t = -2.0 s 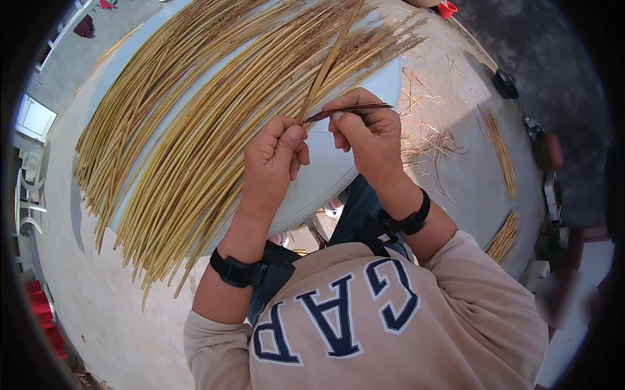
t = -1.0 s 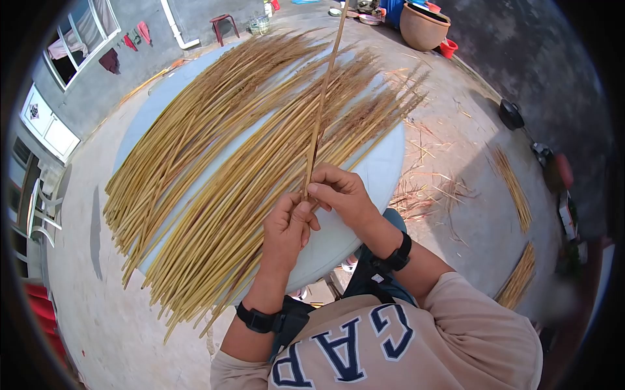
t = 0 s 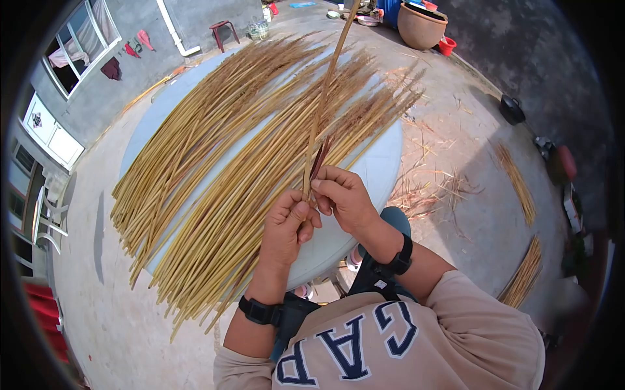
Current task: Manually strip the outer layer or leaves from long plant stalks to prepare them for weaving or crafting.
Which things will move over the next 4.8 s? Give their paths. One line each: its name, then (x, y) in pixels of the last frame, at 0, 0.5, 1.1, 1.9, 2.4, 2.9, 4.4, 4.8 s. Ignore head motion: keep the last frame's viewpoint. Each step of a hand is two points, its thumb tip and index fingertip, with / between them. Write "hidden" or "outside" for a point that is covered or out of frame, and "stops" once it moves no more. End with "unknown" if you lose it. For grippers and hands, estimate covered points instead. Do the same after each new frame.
tan plant stalk: (324, 96) (334, 97) (271, 139) (199, 168) (207, 159) (228, 148) (247, 148) (272, 146)
reddish brown sheath strip: (319, 159) (325, 158) (305, 207) (338, 174) (457, 121) hidden hidden hidden
left hand: (304, 200)/(310, 200) (318, 204)/(316, 205) (301, 200)/(299, 195) (274, 196)/(280, 194) (270, 197)/(279, 187) (289, 199)/(291, 179) (287, 199)/(288, 198) (297, 204)/(296, 201)
right hand: (316, 183)/(315, 191) (326, 168)/(320, 175) (312, 207)/(317, 206) (328, 186)/(326, 194) (461, 122)/(447, 112) (312, 218)/(313, 223) (317, 238)/(314, 235) (322, 241)/(317, 239)

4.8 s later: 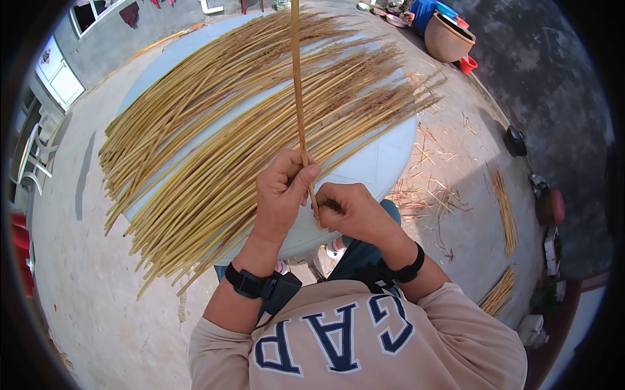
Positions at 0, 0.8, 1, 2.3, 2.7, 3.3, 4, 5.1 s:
tan plant stalk: (299, 102) (287, 100) (287, 100) (377, 81) (436, 84) (423, 83) (378, 84) (441, 93)
left hand: (314, 166)/(312, 164) (309, 163)/(309, 159) (314, 169)/(311, 161) (334, 182)/(323, 184) (330, 183)/(322, 182) (330, 189)/(326, 185) stops
right hand: (326, 213)/(320, 210) (350, 159)/(341, 146) (314, 197)/(310, 190) (337, 177)/(336, 172) (336, 182)/(338, 180) (344, 178)/(343, 174) (352, 169)/(346, 170) (342, 182)/(336, 176)

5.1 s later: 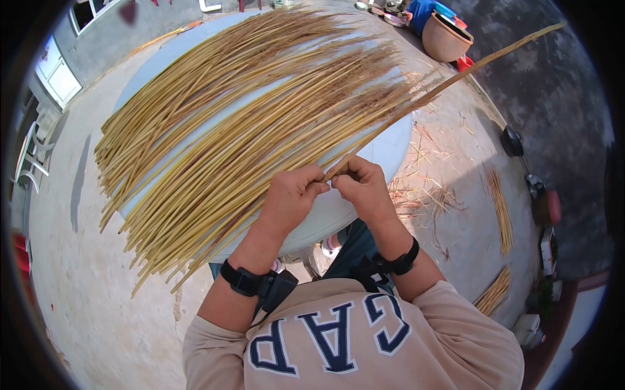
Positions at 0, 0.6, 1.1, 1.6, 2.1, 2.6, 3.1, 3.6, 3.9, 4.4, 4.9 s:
tan plant stalk: (436, 91) (379, 85) (379, 79) (409, 87) (451, 111) (455, 146) (443, 109) (402, 99) (391, 97) (170, 152) (160, 207)
left hand: (324, 186)/(321, 182) (324, 179)/(328, 183) (321, 175)/(323, 182) (323, 179)/(321, 178) (327, 185)/(326, 183) (325, 183)/(324, 178) (336, 187)/(331, 183) (337, 196)/(331, 193) (341, 201)/(335, 197) (302, 162)/(293, 147) (171, 189)/(192, 183)
right hand: (336, 179)/(331, 173) (336, 168)/(334, 165) (331, 166)/(337, 169) (352, 153)/(349, 148) (360, 154)/(354, 146) (364, 165)/(362, 157) (378, 145)/(361, 149) (369, 137)/(358, 149) (367, 138)/(357, 152) (309, 191)/(313, 174) (288, 216)/(285, 194)

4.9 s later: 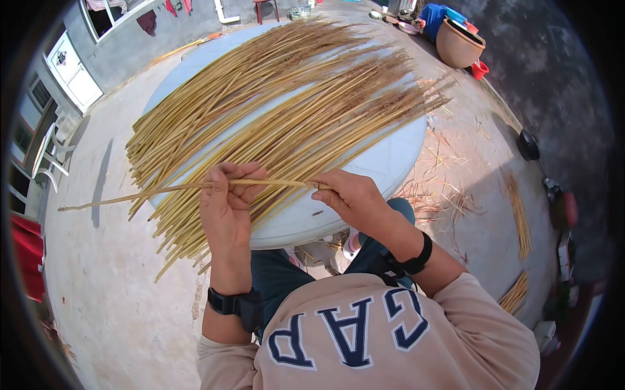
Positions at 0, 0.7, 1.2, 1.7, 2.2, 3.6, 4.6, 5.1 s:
tan plant stalk: (200, 185) (183, 202) (187, 193) (219, 153) (218, 163) hidden hidden hidden
left hand: (212, 170)/(232, 166) (229, 183)/(246, 183) (219, 177)/(235, 168) (232, 154)/(244, 148) (217, 157)/(238, 148) (199, 187)/(195, 176) (165, 165)/(159, 164) (171, 178)/(170, 173)
right hand: (316, 199)/(313, 179) (314, 199)/(321, 195) (311, 193)/(322, 190) (305, 249)/(313, 241) (418, 127)/(385, 121) (342, 156)/(341, 160) stops

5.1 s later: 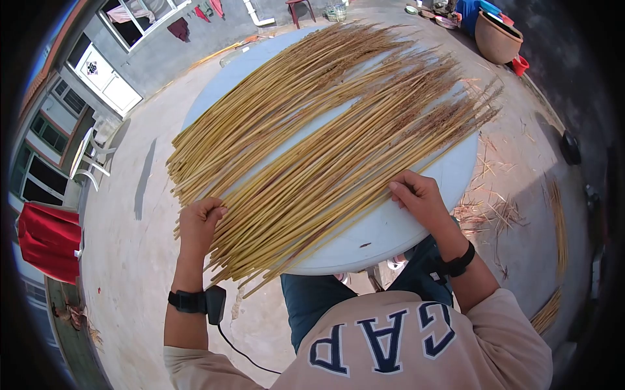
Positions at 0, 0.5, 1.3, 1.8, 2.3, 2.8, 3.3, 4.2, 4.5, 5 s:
left hand: (215, 205)/(214, 199) (174, 220)/(177, 218) (197, 220)/(195, 216) (225, 226)/(220, 220) (209, 214)/(209, 212) (238, 230)/(235, 223) (242, 243)/(241, 224) (254, 234)/(238, 203) (247, 229)/(231, 199) (233, 218)/(220, 194)

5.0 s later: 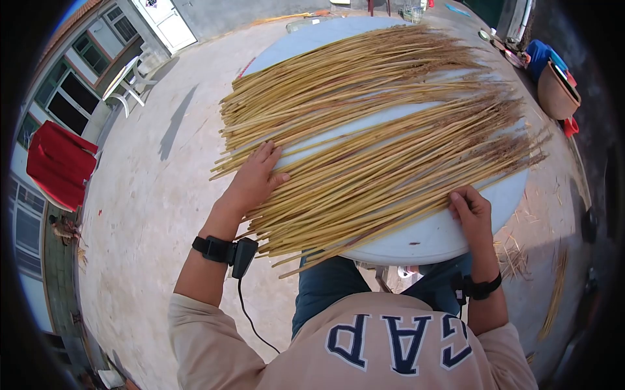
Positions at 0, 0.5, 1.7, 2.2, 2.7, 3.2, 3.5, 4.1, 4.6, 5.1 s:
pile of tasseled yellow stalks: (386, 171) (386, 171) (386, 171) (392, 167) (382, 152) (395, 139) stops
yellow plant stalk: hidden hidden (331, 105) (331, 90) (298, 86) (444, 135) (507, 138) (528, 146) (516, 147) (370, 139)
long pale sheath strip: hidden hidden hidden hidden hidden hidden hidden hidden (501, 171) (544, 209)
left hand: (288, 176)/(279, 148) (284, 184)/(284, 158) (231, 134)/(238, 126) (189, 138)/(198, 127) (210, 197)/(213, 185) (374, 207)/(382, 202) (446, 210)/(451, 202) (448, 218)/(444, 220) (443, 208)/(440, 213) (413, 178)/(421, 185)
right hand: (454, 195)/(451, 197) (454, 195)/(451, 196) (455, 195)/(452, 196) (446, 201)/(449, 196) (429, 187)/(431, 179) (419, 268)/(413, 254) (471, 233)/(471, 222) (475, 201)/(466, 205) (469, 202)/(462, 205) (504, 223)/(496, 226)

